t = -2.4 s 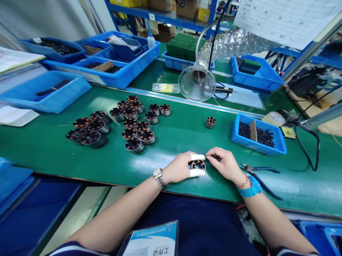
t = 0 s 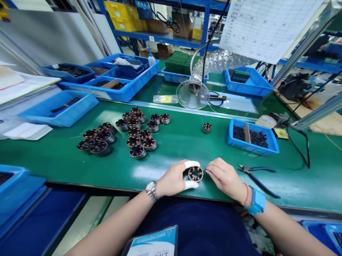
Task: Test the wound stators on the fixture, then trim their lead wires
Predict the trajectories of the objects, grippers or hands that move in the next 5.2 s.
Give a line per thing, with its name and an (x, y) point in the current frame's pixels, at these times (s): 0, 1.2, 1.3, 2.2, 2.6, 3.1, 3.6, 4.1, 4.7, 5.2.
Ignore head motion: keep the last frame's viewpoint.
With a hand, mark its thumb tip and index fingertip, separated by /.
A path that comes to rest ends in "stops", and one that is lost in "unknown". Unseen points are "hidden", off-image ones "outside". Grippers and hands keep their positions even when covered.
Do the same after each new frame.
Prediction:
copper-wound stator: (195, 174) (194, 171) (195, 171) (201, 170) (202, 169) (202, 169) (202, 169) stops
left hand: (199, 186)/(200, 166) (198, 180)/(200, 163) (195, 184)/(196, 159) (180, 158)/(181, 158) (193, 169)/(194, 169) (192, 167)/(191, 169) (190, 164)/(187, 170) (192, 172)/(192, 168) (194, 169)/(193, 173) (195, 168)/(193, 173)
right hand: (209, 174)/(205, 173) (202, 186)/(197, 170) (206, 181)/(203, 166) (197, 176)/(201, 165) (198, 175)/(202, 164) (198, 175)/(202, 165) (198, 175)/(203, 165) (197, 178)/(205, 164) (201, 176)/(204, 169) (201, 176)/(205, 170)

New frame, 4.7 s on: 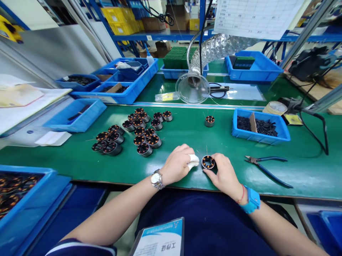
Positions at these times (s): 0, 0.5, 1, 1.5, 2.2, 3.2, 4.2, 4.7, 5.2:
blue-handled wire cutters: (265, 165) (265, 165) (265, 165) (259, 162) (232, 157) (237, 156) (223, 158) (224, 158) (228, 159)
left hand: (198, 163)/(198, 166) (199, 161)/(198, 166) (210, 171)/(206, 156) (213, 162)/(212, 151) (219, 153)/(217, 154) (210, 161)/(205, 149) (212, 155)/(211, 154) (212, 154)/(211, 154) (204, 160)/(203, 158)
right hand: (206, 169)/(209, 162) (206, 169)/(210, 163) (219, 172)/(227, 155) (259, 167)/(261, 156) (230, 163)/(233, 152) (234, 162)/(236, 151) (223, 164)/(225, 153) (223, 164)/(226, 154) (230, 166)/(233, 154)

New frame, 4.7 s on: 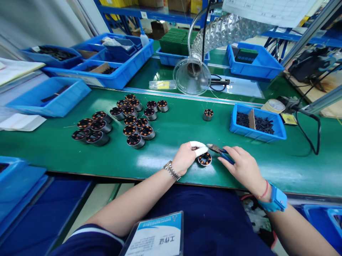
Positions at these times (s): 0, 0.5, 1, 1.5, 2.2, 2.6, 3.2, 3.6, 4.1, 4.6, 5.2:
copper-wound stator: (204, 159) (205, 160) (205, 160) (205, 159) (205, 160) (203, 144) (207, 115) stops
copper-wound stator: (162, 106) (162, 106) (162, 106) (162, 106) (162, 106) (162, 106) (162, 106) (168, 109) (195, 157) (200, 165) (200, 165)
blue-handled wire cutters: (223, 154) (228, 155) (216, 158) (216, 157) (226, 153) (254, 148) (267, 148) (272, 152) stops
left hand: (210, 149)/(208, 149) (201, 155)/(200, 153) (204, 154)/(203, 153) (204, 153)/(203, 153) (206, 159)/(202, 151) (207, 152)/(203, 138) (203, 116)/(196, 103) (173, 111)/(169, 111) (199, 163)/(202, 153) (202, 174)/(207, 158) (203, 174)/(210, 157)
right hand: (220, 160)/(223, 150) (227, 162)/(230, 150) (215, 163)/(218, 152) (215, 163)/(218, 152) (223, 159)/(226, 148) (248, 154)/(254, 147) (258, 154)/(265, 147) (254, 124)/(250, 124) (239, 119)/(238, 120) (220, 141)/(221, 140) (212, 148)/(211, 149)

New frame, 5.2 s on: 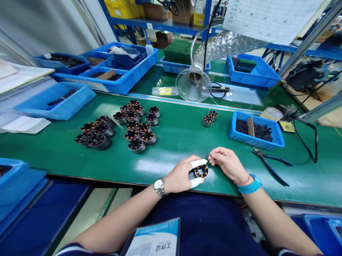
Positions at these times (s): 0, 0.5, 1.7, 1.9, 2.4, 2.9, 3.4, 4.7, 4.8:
left hand: (202, 180)/(209, 163) (202, 180)/(210, 163) (203, 181)/(209, 164) (203, 182)/(206, 160) (204, 185)/(203, 160) (201, 189)/(205, 169) (200, 181)/(206, 165) (192, 170)/(193, 168) (192, 170)/(192, 168)
right hand: (211, 154)/(211, 155) (211, 155)/(210, 156) (209, 162)/(205, 164) (211, 162)/(205, 160) (205, 161)/(209, 167) (216, 174)/(211, 172) (205, 167)/(206, 174) (195, 177)/(194, 159) (195, 177)/(195, 161)

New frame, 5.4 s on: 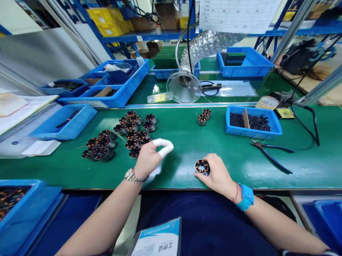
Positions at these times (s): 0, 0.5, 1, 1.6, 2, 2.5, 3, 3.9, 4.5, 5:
blue-handled wire cutters: (269, 151) (269, 151) (269, 151) (269, 151) (269, 151) (264, 150) (249, 154) (229, 159) (235, 155) (223, 160)
left hand: (175, 150)/(175, 149) (186, 156)/(185, 156) (194, 161)/(192, 164) (198, 176)/(198, 174) (182, 154)/(180, 155) (206, 169)/(205, 158) (213, 158)/(211, 155) (214, 156)/(212, 156) (213, 158)/(211, 153) (207, 157)/(206, 156)
right hand: (197, 174)/(202, 164) (197, 173)/(204, 165) (198, 171)/(205, 165) (200, 174)/(202, 160) (199, 171)/(208, 165) (254, 158)/(261, 146) (246, 163)/(249, 151) (230, 167)/(231, 155) (233, 164)/(235, 153) (226, 169)/(227, 155)

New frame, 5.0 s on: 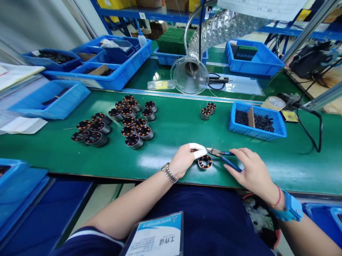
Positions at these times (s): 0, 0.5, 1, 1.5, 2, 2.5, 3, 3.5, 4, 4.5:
copper-wound stator: (205, 162) (205, 162) (205, 162) (205, 162) (205, 163) (205, 163) (205, 163) (193, 116) (199, 111) (199, 111)
blue-handled wire cutters: (224, 157) (223, 157) (223, 157) (235, 152) (218, 161) (218, 160) (242, 153) (264, 154) (271, 154) hidden
left hand: (209, 153)/(208, 152) (209, 153)/(207, 152) (209, 153)/(207, 152) (202, 162)/(199, 152) (203, 158)/(202, 156) (204, 157)/(202, 156) (208, 179)/(203, 154) (200, 121)/(192, 112) (162, 137)/(156, 124) (163, 141)/(154, 132)
right hand: (227, 166)/(229, 152) (225, 165)/(227, 153) (226, 166)/(228, 154) (237, 161)/(241, 149) (221, 169)/(224, 155) (223, 169)/(225, 157) (242, 162)/(248, 150) (261, 158)/(270, 151) (267, 134)/(263, 131) (241, 119)/(239, 120)

